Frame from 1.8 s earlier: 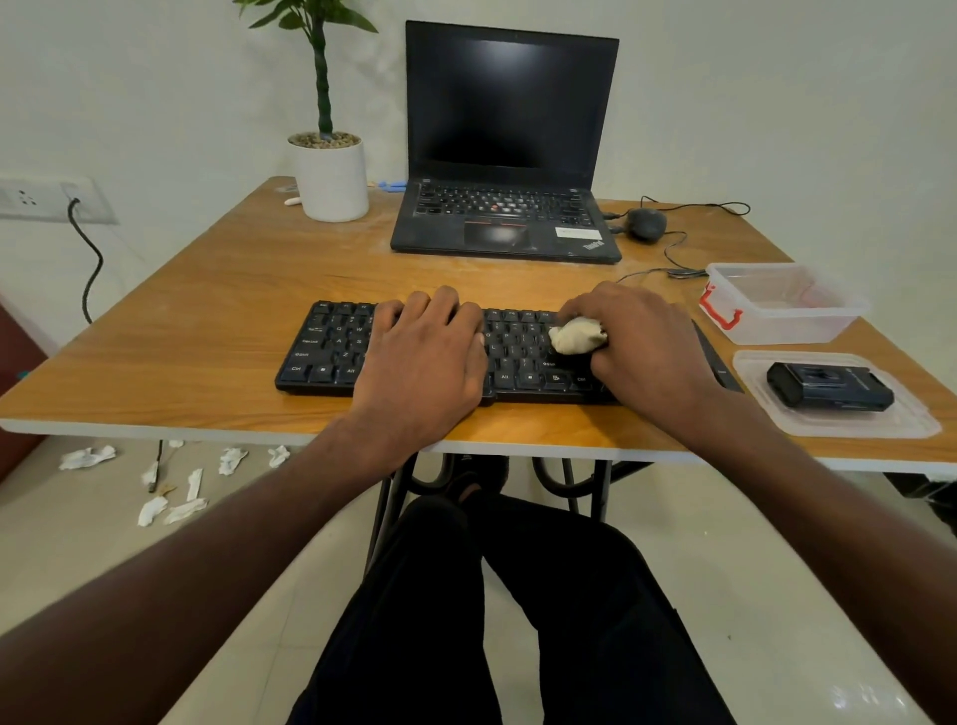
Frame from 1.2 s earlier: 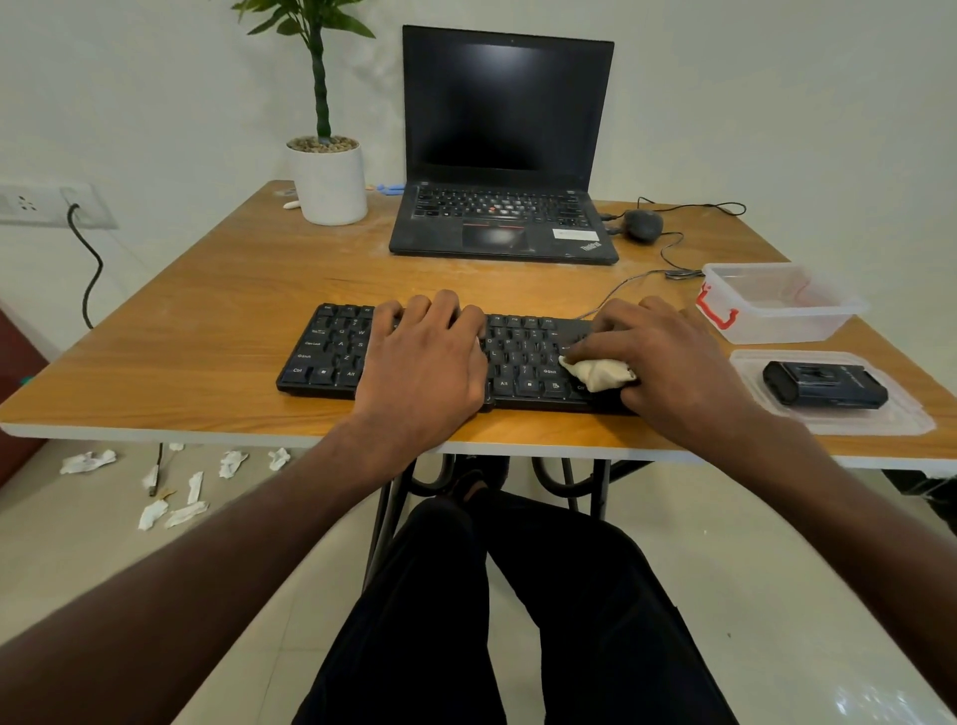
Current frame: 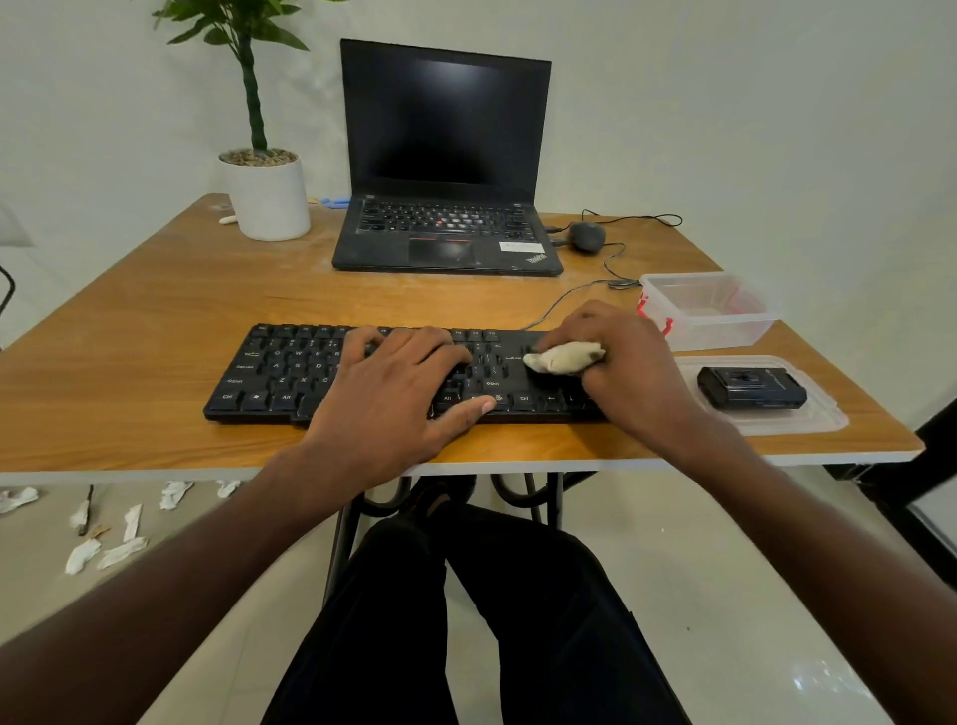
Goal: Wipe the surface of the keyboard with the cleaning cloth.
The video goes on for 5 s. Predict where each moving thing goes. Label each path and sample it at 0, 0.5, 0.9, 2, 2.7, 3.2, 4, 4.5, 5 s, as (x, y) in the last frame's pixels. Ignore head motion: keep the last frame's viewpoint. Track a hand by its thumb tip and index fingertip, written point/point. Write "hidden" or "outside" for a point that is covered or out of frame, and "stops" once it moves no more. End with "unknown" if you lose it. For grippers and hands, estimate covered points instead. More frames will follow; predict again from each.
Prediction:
beige cleaning cloth: (565, 357) (562, 346) (569, 378) (572, 330) (607, 363) (611, 374) (585, 339) (630, 349) (638, 344)
right hand: (577, 372)/(538, 347) (590, 352)/(563, 329) (593, 396)/(549, 355) (566, 329)/(570, 316) (635, 378)/(611, 339) (626, 387)/(589, 354) (607, 354)/(573, 333) (657, 355)/(631, 355) (657, 346)/(656, 325)

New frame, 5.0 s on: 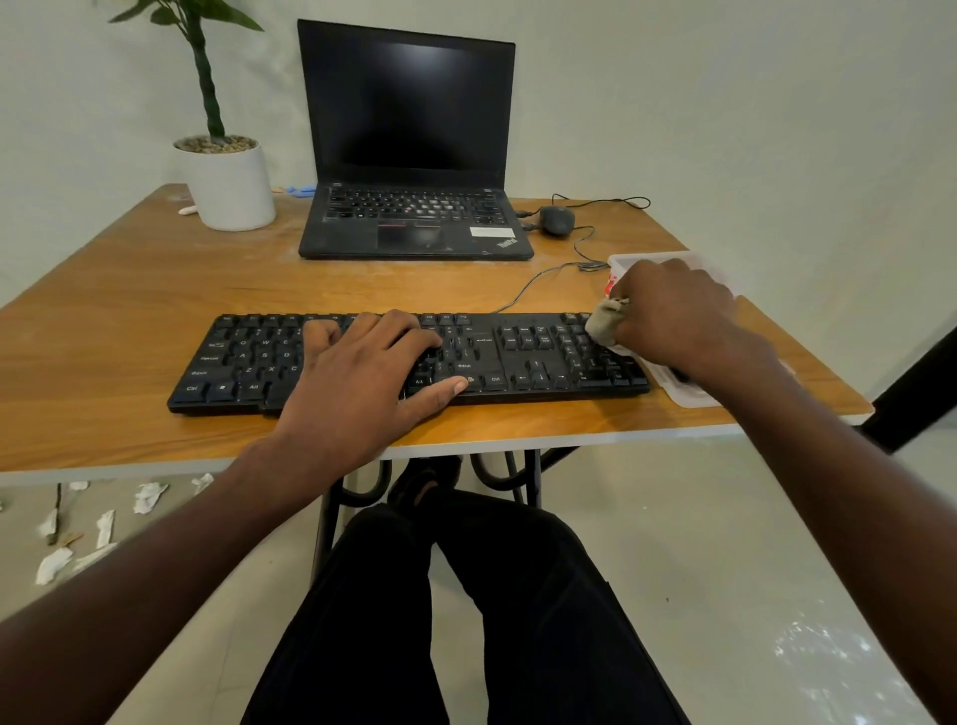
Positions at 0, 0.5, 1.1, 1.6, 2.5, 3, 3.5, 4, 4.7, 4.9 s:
beige cleaning cloth: (606, 321) (635, 328) (629, 324) (625, 358) (339, 312) (247, 318) (230, 342) (228, 327) (248, 351) (206, 344)
left hand: (457, 377)/(432, 343) (457, 378)/(432, 342) (456, 376)/(432, 342) (455, 375)/(430, 341) (234, 432)/(224, 297) (233, 431)/(221, 290) (236, 430)/(224, 295) (236, 430)/(225, 295) (240, 429)/(229, 300) (239, 429)/(229, 302)
right hand: (624, 322)/(623, 303) (646, 321)/(627, 315) (649, 333)/(622, 322) (630, 375)/(634, 344) (307, 293)/(319, 270) (245, 343)/(239, 283) (217, 356)/(201, 314) (215, 353)/(193, 309) (223, 359)/(216, 338) (213, 362)/(205, 340)

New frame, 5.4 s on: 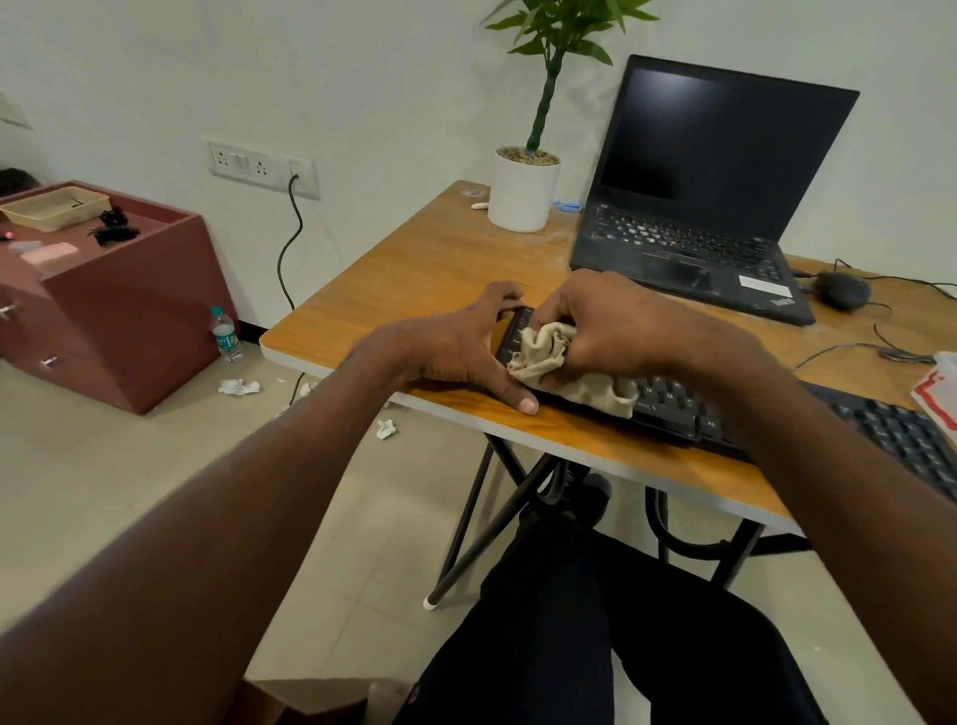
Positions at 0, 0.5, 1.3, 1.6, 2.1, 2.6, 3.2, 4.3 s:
beige cleaning cloth: (547, 357) (559, 371) (557, 313) (572, 351) (561, 365) (573, 366) (647, 402) (561, 350)
right hand: (541, 377)/(521, 350) (559, 374)/(529, 353) (551, 326)/(530, 310) (577, 354)/(551, 341) (581, 370)/(561, 347) (580, 370)/(565, 349) (644, 411)/(628, 385) (576, 362)/(555, 341)

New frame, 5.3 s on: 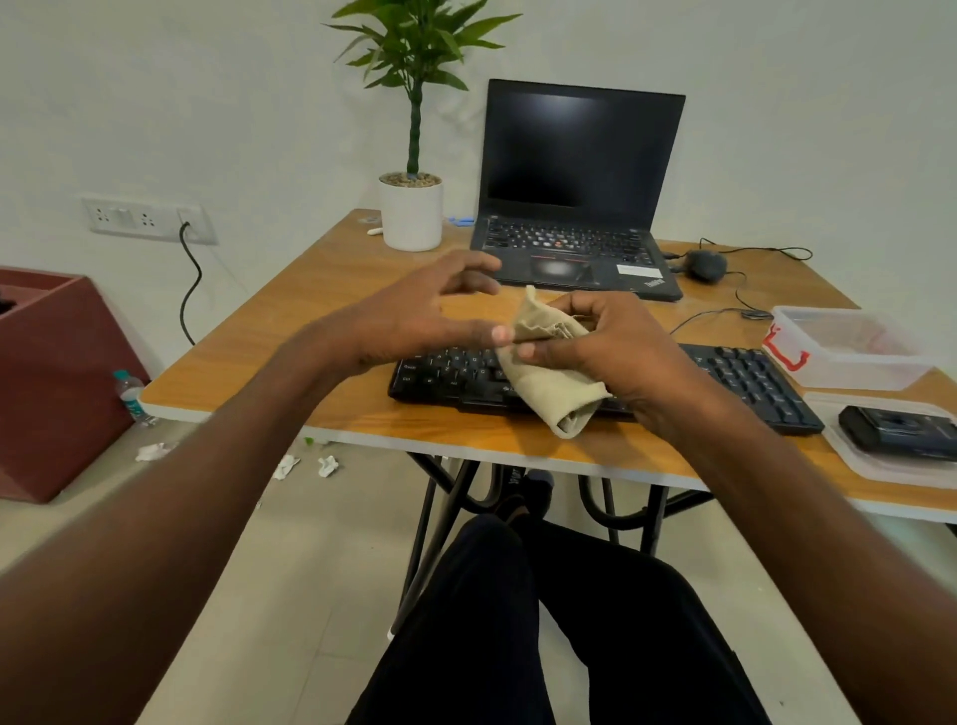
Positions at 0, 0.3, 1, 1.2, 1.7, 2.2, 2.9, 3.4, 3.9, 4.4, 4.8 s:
beige cleaning cloth: (550, 368) (548, 357) (548, 345) (545, 323) (563, 311) (512, 341) (518, 359) (520, 372) (505, 352) (589, 383) (563, 390)
left hand: (516, 344)/(508, 279) (517, 341)/(521, 336) (529, 317)/(521, 301) (519, 289)/(514, 282) (517, 307)/(503, 288) (485, 362)/(472, 302) (461, 425)/(464, 332) (459, 427)/(465, 333) (461, 427)/(467, 333) (466, 427)/(468, 334) (524, 422)/(511, 341)
right hand: (524, 358)/(534, 326) (541, 369)/(544, 327) (554, 301)/(552, 317) (555, 322)/(557, 316) (569, 300)/(573, 300) (517, 339)/(496, 316) (524, 366)/(499, 338) (518, 365)/(504, 353) (513, 355)/(499, 338) (596, 383)/(565, 365) (578, 387)/(550, 369)

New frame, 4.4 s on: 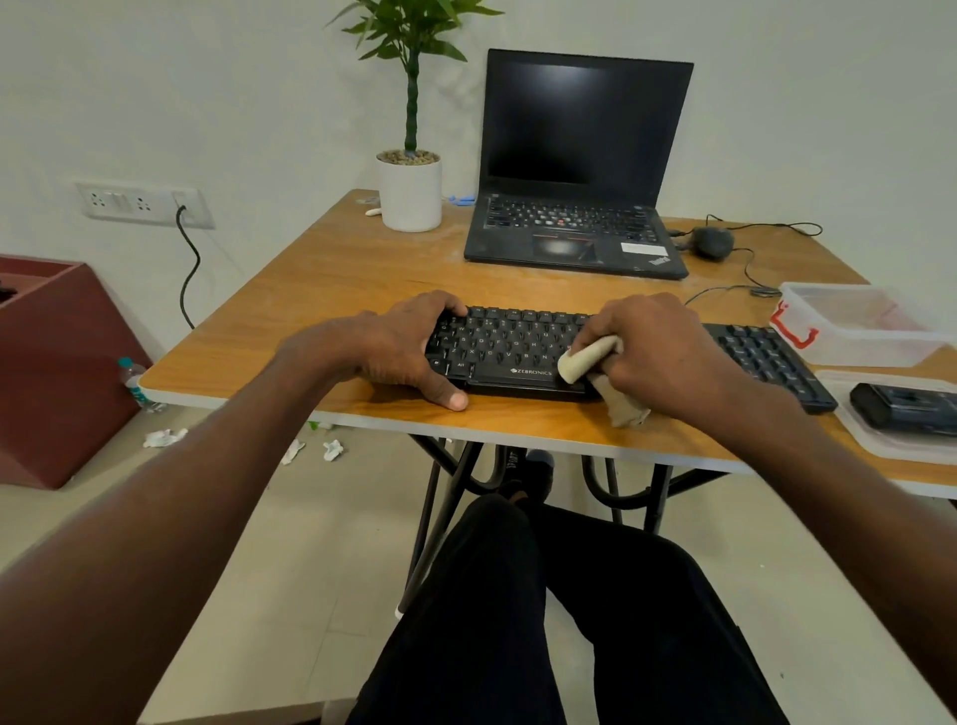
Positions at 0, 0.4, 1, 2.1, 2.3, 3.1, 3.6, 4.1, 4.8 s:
beige cleaning cloth: (592, 362) (566, 370) (597, 376) (618, 357) (594, 355) (643, 375) (664, 350) (596, 358) (666, 363)
left hand: (468, 407)/(468, 315) (526, 402)/(512, 321) (524, 389)/(516, 339) (562, 383)/(540, 351) (563, 384)/(539, 351) (560, 381)/(536, 351) (573, 373)/(548, 350) (580, 385)/(558, 350) (568, 378)/(551, 357)
right hand: (599, 363)/(568, 344) (581, 367)/(552, 348) (608, 370)/(586, 347) (638, 367)/(618, 333) (617, 373)/(591, 343) (655, 423)/(639, 371) (678, 384)/(655, 344) (615, 378)/(598, 334) (669, 423)/(645, 371)

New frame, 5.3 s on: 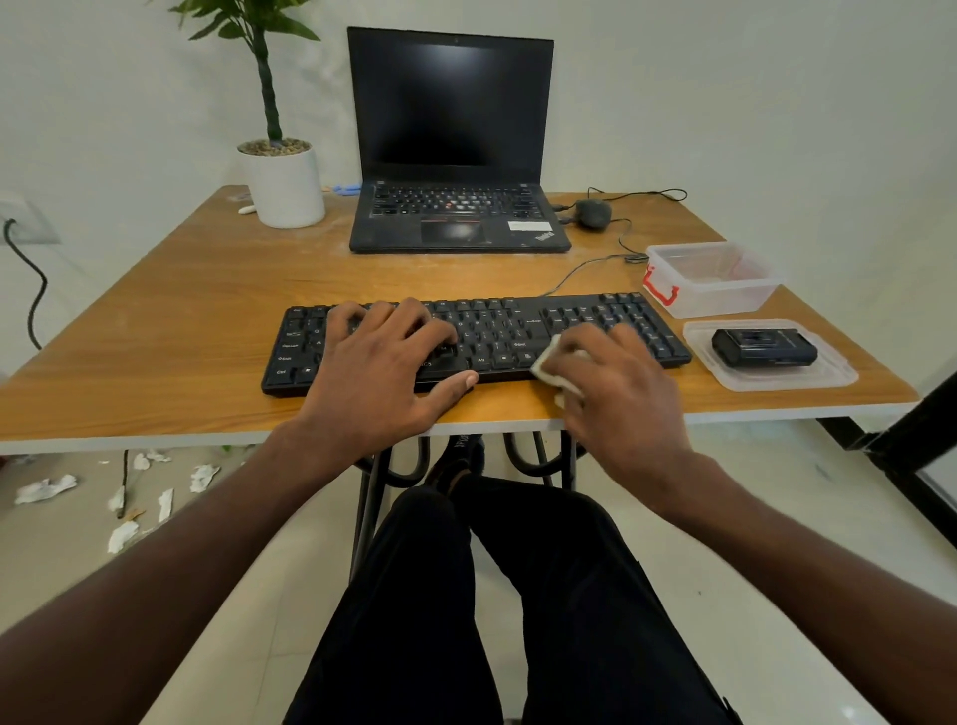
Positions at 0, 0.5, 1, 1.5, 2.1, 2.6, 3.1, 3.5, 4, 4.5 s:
beige cleaning cloth: (552, 365) (585, 322) (582, 344) (591, 358) (589, 371) (585, 350) (577, 347) (591, 356) (645, 349) (617, 362)
left hand: (469, 370)/(444, 340) (486, 363)/(463, 327) (496, 371)/(487, 332) (492, 376)/(483, 336) (511, 377)/(479, 345) (507, 378)/(476, 349) (509, 378)/(478, 348) (509, 379)/(478, 348) (505, 378)/(478, 349) (552, 373)/(527, 340)
right hand: (562, 400)/(553, 369) (590, 329)/(571, 301) (597, 378)/(579, 335) (606, 374)/(594, 344) (594, 376)/(581, 361) (597, 377)/(583, 354) (607, 369)/(583, 336) (626, 390)/(598, 352) (658, 373)/(649, 338) (632, 364)/(609, 333)

